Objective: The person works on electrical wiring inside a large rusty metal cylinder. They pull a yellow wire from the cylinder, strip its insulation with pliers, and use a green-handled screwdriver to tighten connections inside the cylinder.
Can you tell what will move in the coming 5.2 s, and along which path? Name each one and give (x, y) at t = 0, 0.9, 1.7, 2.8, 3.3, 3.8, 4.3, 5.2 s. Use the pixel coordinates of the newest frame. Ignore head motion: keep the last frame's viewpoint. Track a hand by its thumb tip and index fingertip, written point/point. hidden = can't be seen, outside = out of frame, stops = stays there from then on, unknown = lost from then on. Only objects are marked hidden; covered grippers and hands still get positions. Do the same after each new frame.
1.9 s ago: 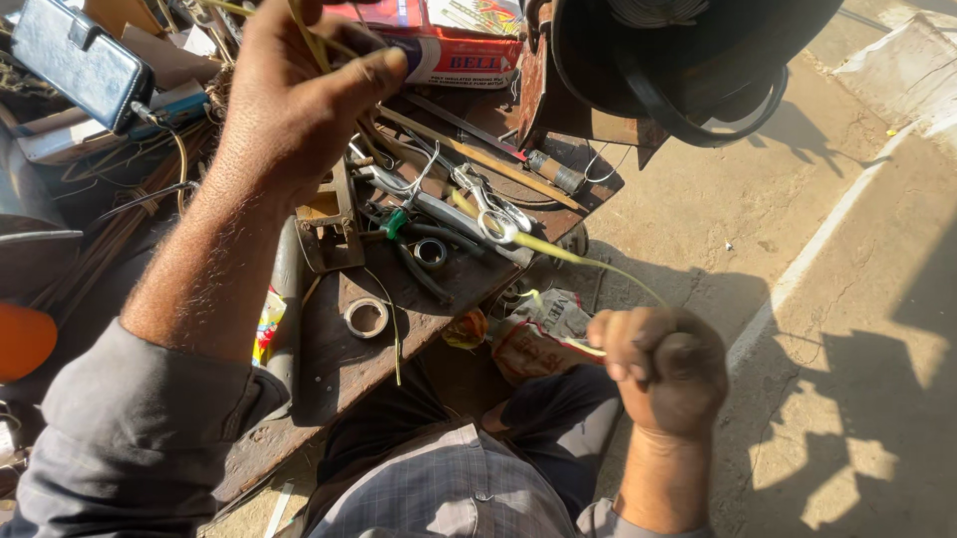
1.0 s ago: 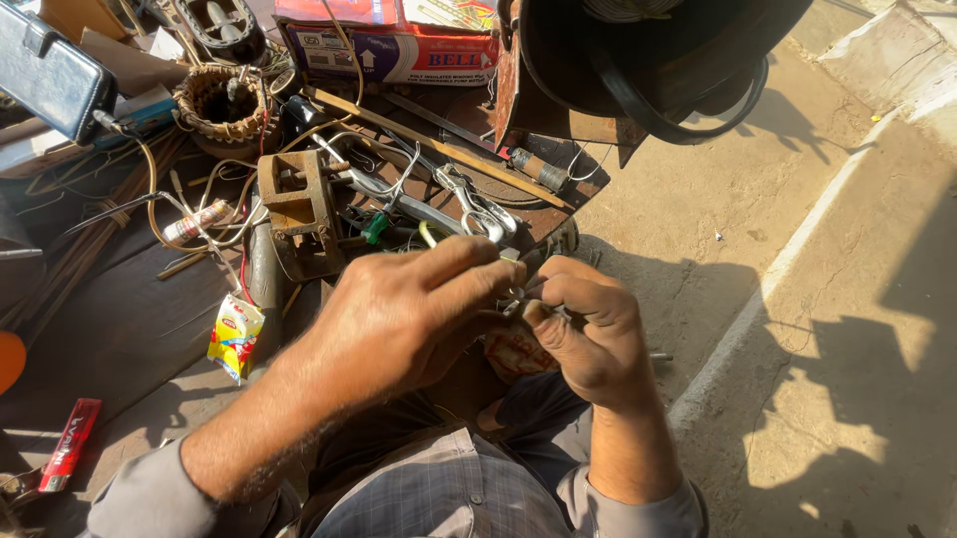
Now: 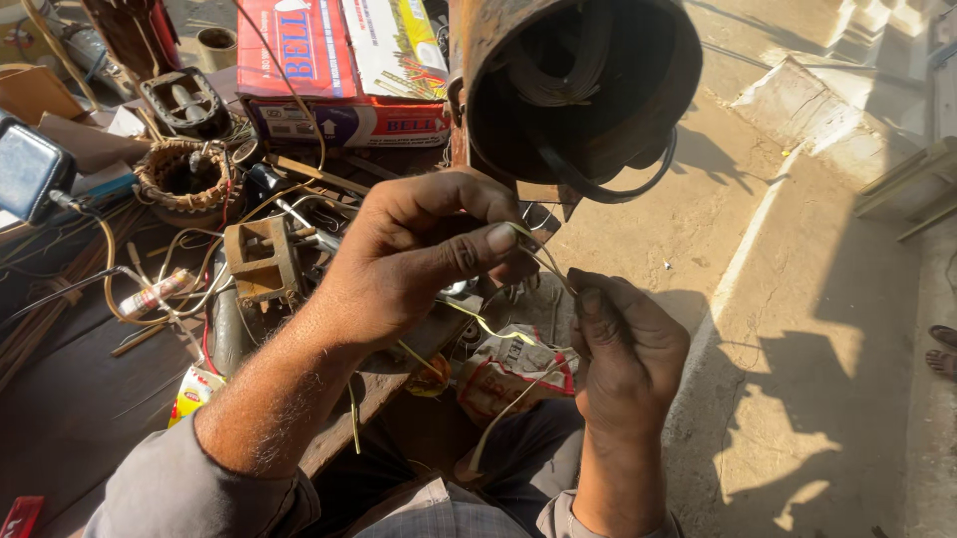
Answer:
flat yellow wire strip: (546, 262) (565, 282) (425, 315) (402, 415) (448, 366) (492, 309) (538, 299) (583, 163)
green-handled screwdriver: (343, 292) (343, 292) hidden hidden (690, 354) (757, 174) (663, 180) (654, 166)
left hand: (504, 244)/(510, 246) (561, 276)/(576, 235) (410, 256)/(416, 231) (509, 173)/(525, 138) (530, 156)/(523, 139) (548, 127)/(545, 123) (554, 143)/(561, 54) (559, 232)/(621, 182)
right hand: (592, 300)/(579, 280) (597, 311)/(575, 309) (427, 275)/(407, 277) (415, 258)/(421, 234) (658, 339)/(707, 307) (709, 176)/(757, 149) (644, 179)/(676, 153) (653, 175)/(681, 148)

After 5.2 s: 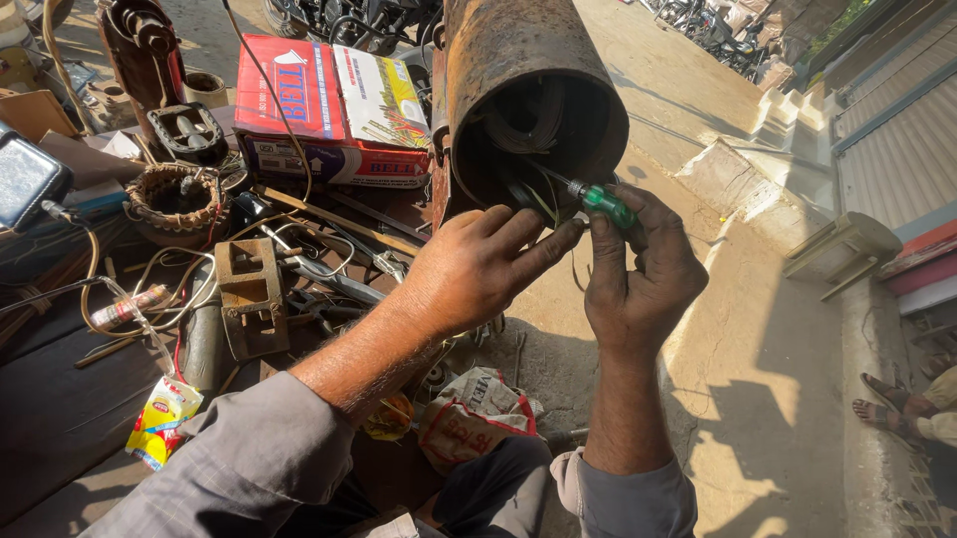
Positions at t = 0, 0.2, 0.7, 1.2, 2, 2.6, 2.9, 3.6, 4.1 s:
flat yellow wire strip: (544, 202) (563, 264) (549, 299) (554, 271) (558, 247) (554, 222) (557, 241) (562, 286) (600, 303)
green-handled screwdriver: (598, 200) (591, 201) (625, 200) (601, 154) (593, 134) (566, 125) (560, 137) (549, 162) (542, 179)
left hand: (524, 260)/(575, 217) (540, 251)/(562, 222) (528, 237)/(538, 205) (532, 223)/(535, 206) (529, 218)/(541, 200) (555, 220)/(541, 197) (555, 226)/(546, 168) (540, 238)/(545, 204) (523, 249)/(536, 208)
right hand: (600, 212)/(620, 192) (594, 212)/(616, 188) (626, 208)/(653, 190) (601, 168)/(632, 146) (592, 141)/(628, 120) (560, 134)/(580, 112) (563, 139)/(565, 113) (575, 162)/(562, 134) (561, 220)/(548, 197)

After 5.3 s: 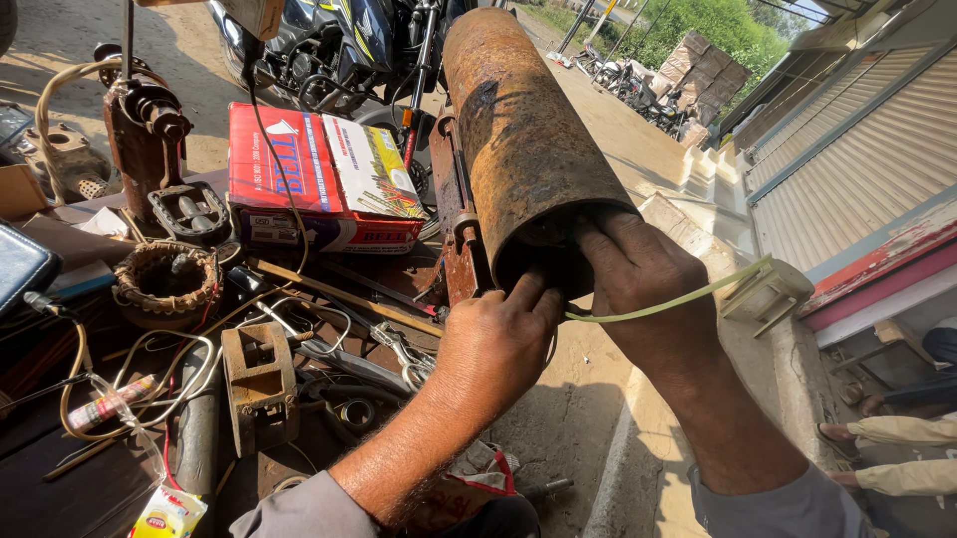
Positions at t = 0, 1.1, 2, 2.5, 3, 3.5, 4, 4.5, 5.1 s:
flat yellow wire strip: (636, 314) (619, 313) (639, 339) (628, 297) (630, 283) (612, 272) (633, 304) (647, 354) (555, 423)
green-handled screwdriver: hidden hidden (592, 243) hidden hidden hidden hidden (582, 266) (579, 306)
left hand: (545, 320)/(549, 297) (550, 303)/(554, 297) (548, 310)/(550, 291) (550, 304)/(554, 294) (557, 298)/(553, 291) (557, 298)/(552, 293) (555, 301)/(553, 291) (563, 337)/(567, 302) (517, 351)/(541, 313)
right hand: (601, 255)/(582, 225) (586, 266)/(571, 233) (608, 264)/(618, 234) (586, 254)/(592, 228) (594, 252)/(596, 222) (596, 255)/(585, 227) (593, 264)/(578, 229) (602, 296)/(588, 277) (566, 300)/(581, 298)

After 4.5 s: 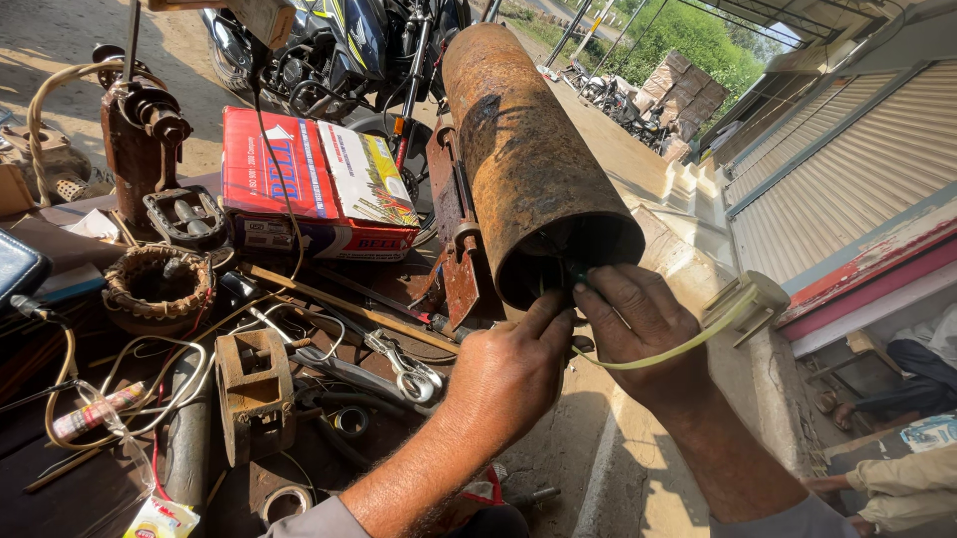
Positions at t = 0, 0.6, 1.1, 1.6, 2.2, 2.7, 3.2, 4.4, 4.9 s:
flat yellow wire strip: (643, 363) (554, 431) (537, 384) (542, 377) (527, 397) (542, 378) (573, 356) (524, 408) (494, 373)
green-handled screwdriver: (580, 276) (580, 317) (564, 322) (567, 394) (632, 385) (585, 278) (597, 363) (436, 428) hidden
left hand: (561, 346)/(565, 312) (517, 359)/(541, 322) (514, 321)/(523, 297) (512, 312)/(524, 293) (517, 322)/(534, 297) (513, 316)/(529, 297) (542, 308)/(557, 297) (536, 309)/(550, 314) (533, 308)/(546, 312)
right hand: (599, 306)/(586, 288) (564, 309)/(578, 308) (578, 329)/(561, 306) (573, 408)/(563, 373) (611, 383)/(627, 362) (573, 275)/(590, 258) (600, 370)/(602, 348) (458, 426)/(457, 425) (496, 372)/(486, 357)

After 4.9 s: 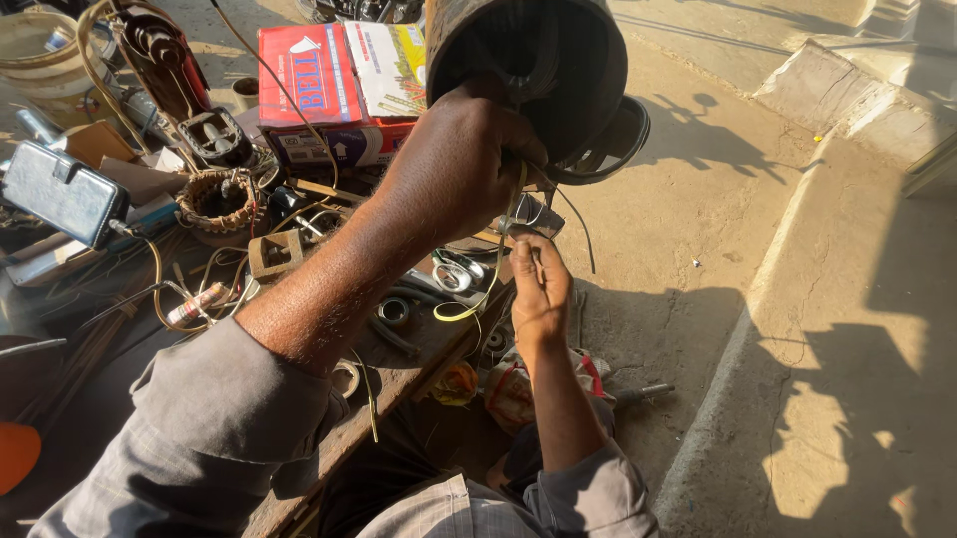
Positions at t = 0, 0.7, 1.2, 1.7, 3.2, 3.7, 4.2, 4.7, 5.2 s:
flat yellow wire strip: (504, 247) (571, 175) (531, 118) (533, 148) (508, 211) (510, 219) (520, 222) (512, 183) (514, 198)
left hand: (524, 163)/(540, 165) (535, 154)/(543, 95) (503, 118)/(538, 69) (481, 176)/(520, 145) (471, 197)/(473, 208) (499, 191)/(506, 197) (487, 202)/(489, 211) (462, 193)/(460, 201) (452, 202)/(453, 215)
right hand: (519, 248)/(514, 236) (574, 164)/(568, 143) (534, 159)/(555, 168) (516, 174)/(533, 173) (469, 307)/(475, 314) (475, 320)/(476, 338) (496, 347)/(507, 364) (536, 100)/(535, 92) (552, 105)/(557, 104)

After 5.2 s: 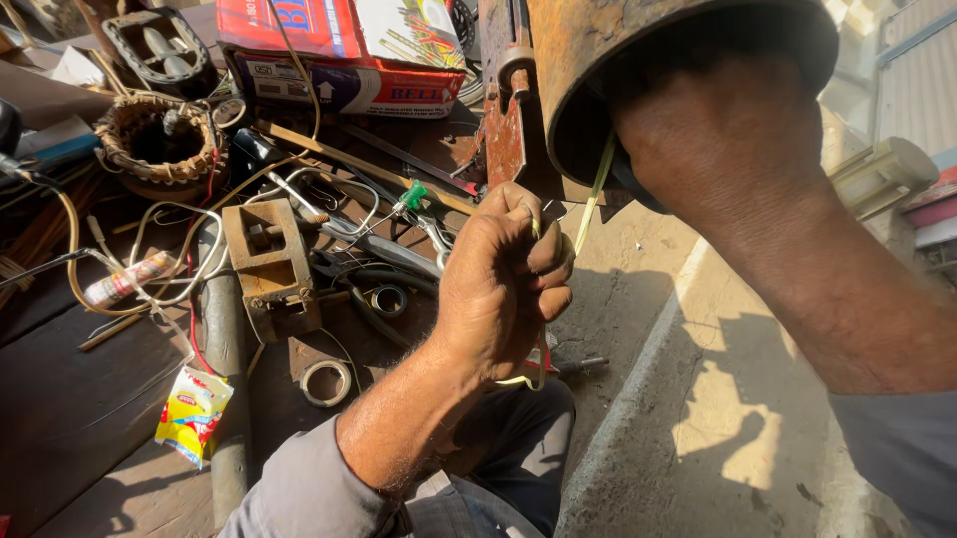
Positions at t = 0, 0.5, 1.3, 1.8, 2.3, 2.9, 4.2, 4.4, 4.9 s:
flat yellow wire strip: (588, 217) (584, 201) (564, 223) (585, 204) (534, 257) (586, 277) (628, 263) (620, 252) (649, 156)
left hand: (524, 215)/(521, 230) (522, 222)/(520, 234) (521, 256)/(524, 258) (607, 274)/(599, 256) (617, 63)/(607, 45) (634, 139)/(654, 110) (624, 239)/(656, 227) (625, 238)/(639, 231) (613, 232)/(641, 227)
right hand: (643, 109)/(647, 109) (619, 220)/(635, 221) (573, 230)/(548, 236) (549, 231)/(540, 224) (544, 238)/(529, 232) (596, 241)/(577, 240) (624, 300)/(610, 291) (666, 254)/(675, 224) (686, 185)/(688, 127)

